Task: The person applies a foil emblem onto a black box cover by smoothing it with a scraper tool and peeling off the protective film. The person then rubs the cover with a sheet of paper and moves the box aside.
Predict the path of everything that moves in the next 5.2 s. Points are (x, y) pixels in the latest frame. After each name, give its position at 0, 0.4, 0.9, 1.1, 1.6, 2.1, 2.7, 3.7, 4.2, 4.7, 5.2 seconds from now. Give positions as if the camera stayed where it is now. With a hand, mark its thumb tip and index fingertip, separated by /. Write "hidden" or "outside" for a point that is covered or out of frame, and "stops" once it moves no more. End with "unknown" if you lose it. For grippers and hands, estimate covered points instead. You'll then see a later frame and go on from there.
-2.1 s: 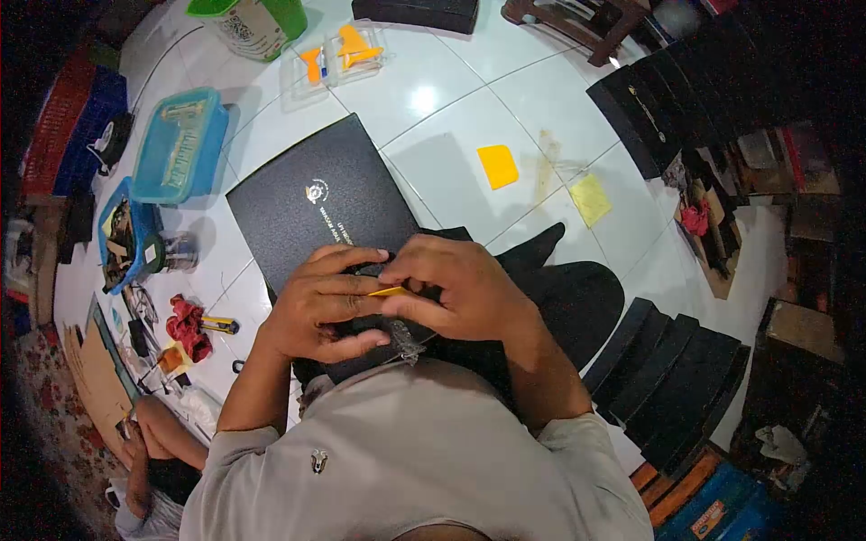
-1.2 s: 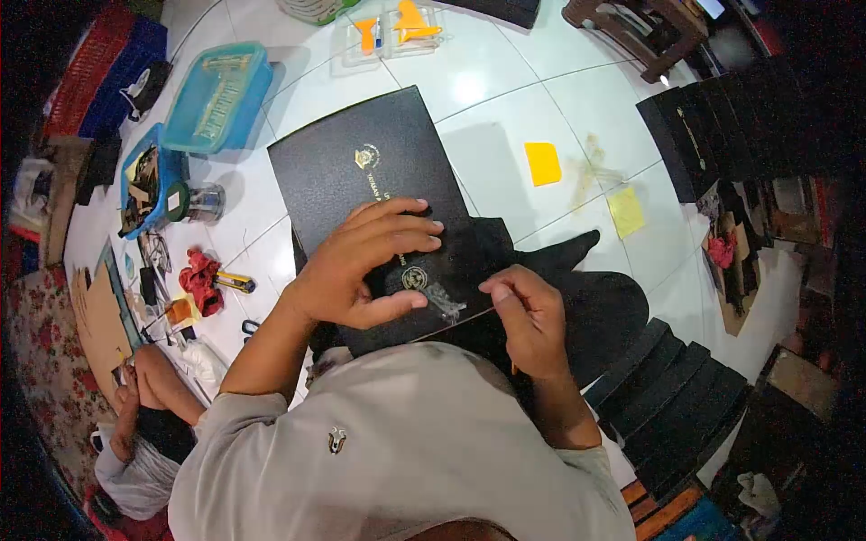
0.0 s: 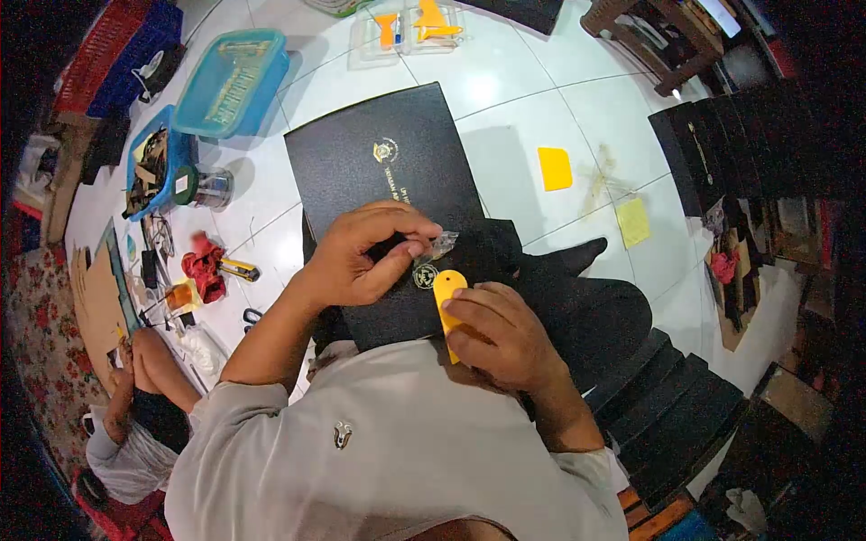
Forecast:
yellow plastic scraper with rounded handle: (452, 311) (434, 308) (436, 321) (429, 310) (435, 306) (447, 311) (450, 331) hidden hidden (476, 308) (477, 308)
clear protective film: (440, 246) (439, 244) (440, 245) (441, 245) (440, 245) (438, 245) (441, 247) (426, 273) (438, 293) stops
left hand: (412, 246)/(433, 231) (412, 247)/(433, 230) (411, 248)/(435, 228) (410, 245)/(437, 226) (411, 245)/(435, 227) (411, 245)/(434, 226) (414, 248)/(437, 230) (424, 281)/(450, 240) (393, 250)/(414, 188) (434, 297)/(438, 285) (432, 299)/(436, 281)
right hand: (453, 349)/(462, 341) (441, 345)/(444, 333) (446, 350)/(448, 339) (441, 342)/(443, 332) (447, 334)/(447, 326) (462, 330)/(455, 326) (468, 346)/(457, 343) (451, 291)/(440, 268) (452, 312)/(448, 301) (447, 299)/(453, 292) (451, 297)/(455, 286)

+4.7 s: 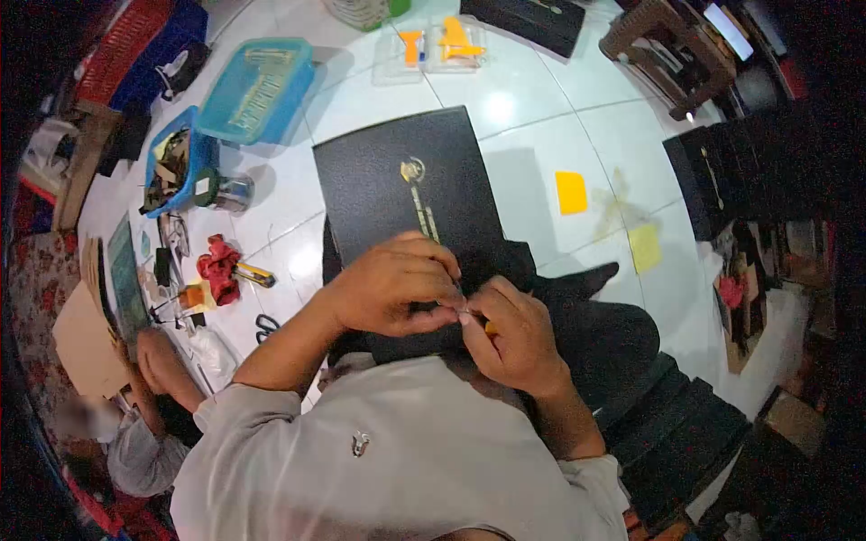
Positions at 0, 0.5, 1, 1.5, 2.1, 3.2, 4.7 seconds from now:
left hand: (451, 315)/(456, 304) (449, 317)/(454, 300) (454, 314)/(448, 298) (422, 270)/(421, 254) (354, 206)/(393, 206) (356, 204)/(393, 203) (361, 206)/(397, 203)

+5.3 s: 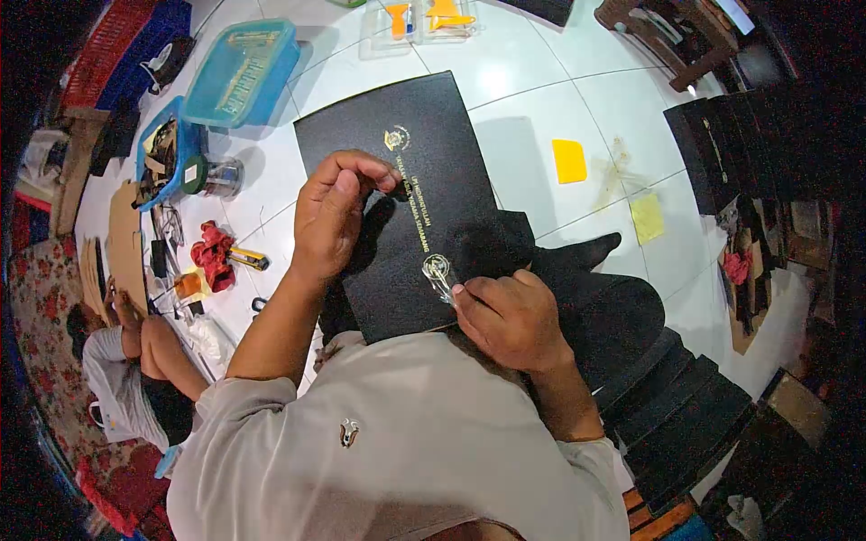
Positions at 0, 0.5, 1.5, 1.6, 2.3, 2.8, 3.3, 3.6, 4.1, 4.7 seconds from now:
yellow plastic scraper with rounded handle: hidden hidden (466, 333) (458, 315) (445, 302) (446, 306) (462, 295) (467, 311) (449, 301) (495, 295)
clear protective film: (444, 285) (449, 285) (449, 248) (447, 247) (441, 247) (441, 247) (441, 246) (442, 243) (444, 243) (445, 256)
left hand: (343, 176)/(378, 172) (384, 214)/(401, 199) (441, 254)/(444, 235) (440, 251)/(445, 237) (432, 244)/(446, 237) (428, 243)/(442, 236) (431, 244)/(444, 234) (433, 245)/(445, 235) (433, 245)/(446, 234) (431, 259)/(446, 233)
right hand: (462, 310)/(456, 295) (463, 299)/(462, 289) (461, 347)/(464, 328) (459, 333)/(456, 314) (455, 331)/(440, 303) (461, 336)/(443, 312) (475, 310)/(460, 289) (481, 320)/(462, 302) (470, 322)/(446, 295) (471, 275)/(495, 277)

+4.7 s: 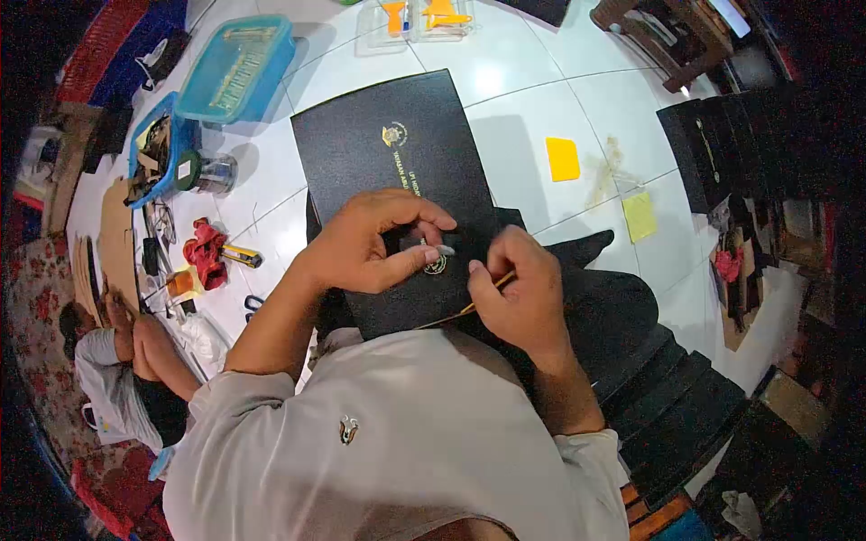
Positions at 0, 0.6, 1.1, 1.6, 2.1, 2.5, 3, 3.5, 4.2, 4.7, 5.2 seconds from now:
clear protective film: (442, 252) (446, 271) (444, 277) (447, 278) (448, 278) (449, 278) (453, 282) (444, 283) (443, 287) (446, 285) (450, 284)
left hand: (429, 254)/(444, 228) (408, 210)/(425, 163) (397, 199)/(422, 162) (399, 199)/(424, 162) (399, 199)/(424, 162) (404, 206)/(427, 166) stops
right hand: (468, 270)/(493, 272) (457, 289)/(455, 283) (461, 293)/(459, 292) (463, 295)/(462, 293) (463, 299)/(464, 296) (466, 299)/(465, 296) (461, 296)/(462, 295) (458, 308)/(461, 306) (454, 312)/(463, 315) (459, 313)/(468, 316) (466, 317)/(471, 314)

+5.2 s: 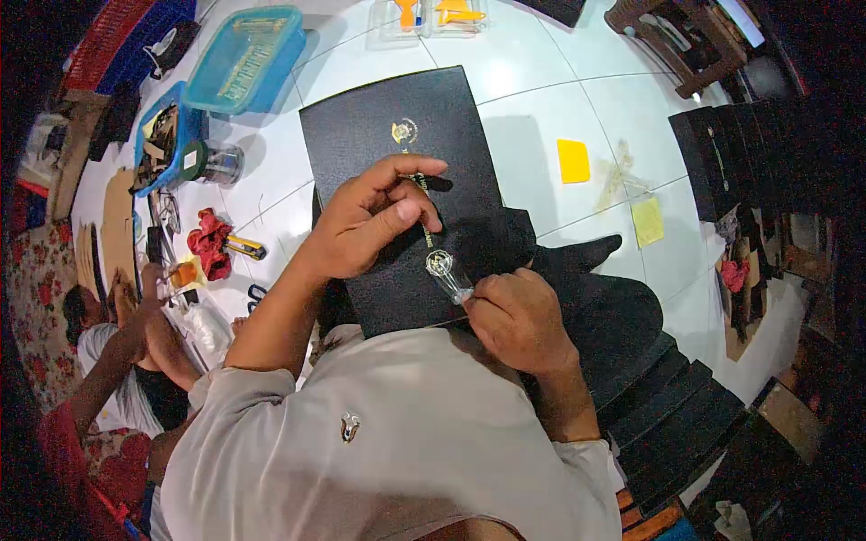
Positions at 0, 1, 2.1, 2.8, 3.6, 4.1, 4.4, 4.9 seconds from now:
yellow plastic scraper with rounded handle: hidden hidden (493, 311) (465, 307) (449, 299) (461, 307) (465, 301) (454, 301)
clear protective film: (456, 284) (456, 284) (456, 278) (460, 254) stops
left hand: (416, 206)/(439, 167) (416, 207)/(441, 167) (441, 298)/(436, 269) (437, 247)/(433, 247) (416, 245)/(443, 244) stops
right hand: (471, 319)/(477, 315) (473, 324)/(477, 317) (457, 296)/(472, 286) (471, 334)/(477, 328) (461, 333)/(456, 318) (473, 334)/(467, 318) (480, 329)/(472, 314) (465, 330)/(462, 319)

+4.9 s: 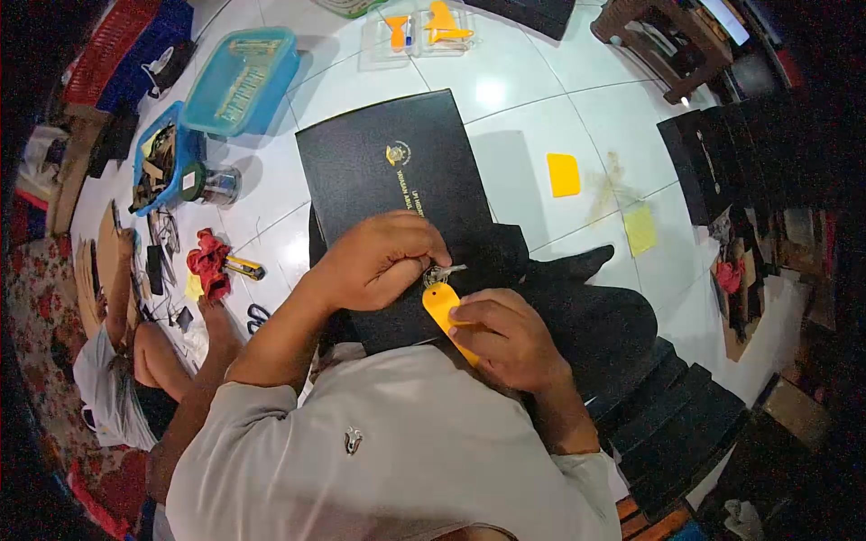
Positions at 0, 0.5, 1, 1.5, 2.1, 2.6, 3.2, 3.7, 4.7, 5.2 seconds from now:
yellow plastic scraper with rounded handle: (448, 318) (459, 304) (473, 324) hidden hidden hidden hidden hidden hidden hidden
clear protective film: (451, 270) (452, 269) (466, 281) (463, 286) (451, 290) stops
left hand: (410, 265)/(437, 264) (412, 265)/(438, 263) (411, 268)/(437, 264) (408, 266)/(436, 260) (404, 252)/(431, 250) (404, 251)/(429, 246) (404, 249)/(433, 243) stops
right hand: (460, 346)/(456, 335) (476, 336)/(464, 321) (488, 339)/(478, 329) (466, 303)/(466, 274) (459, 311)/(463, 294) (457, 318)/(461, 301) (455, 324)/(460, 310) (453, 328)/(459, 313) (458, 327)/(463, 316) (459, 314)/(465, 301)

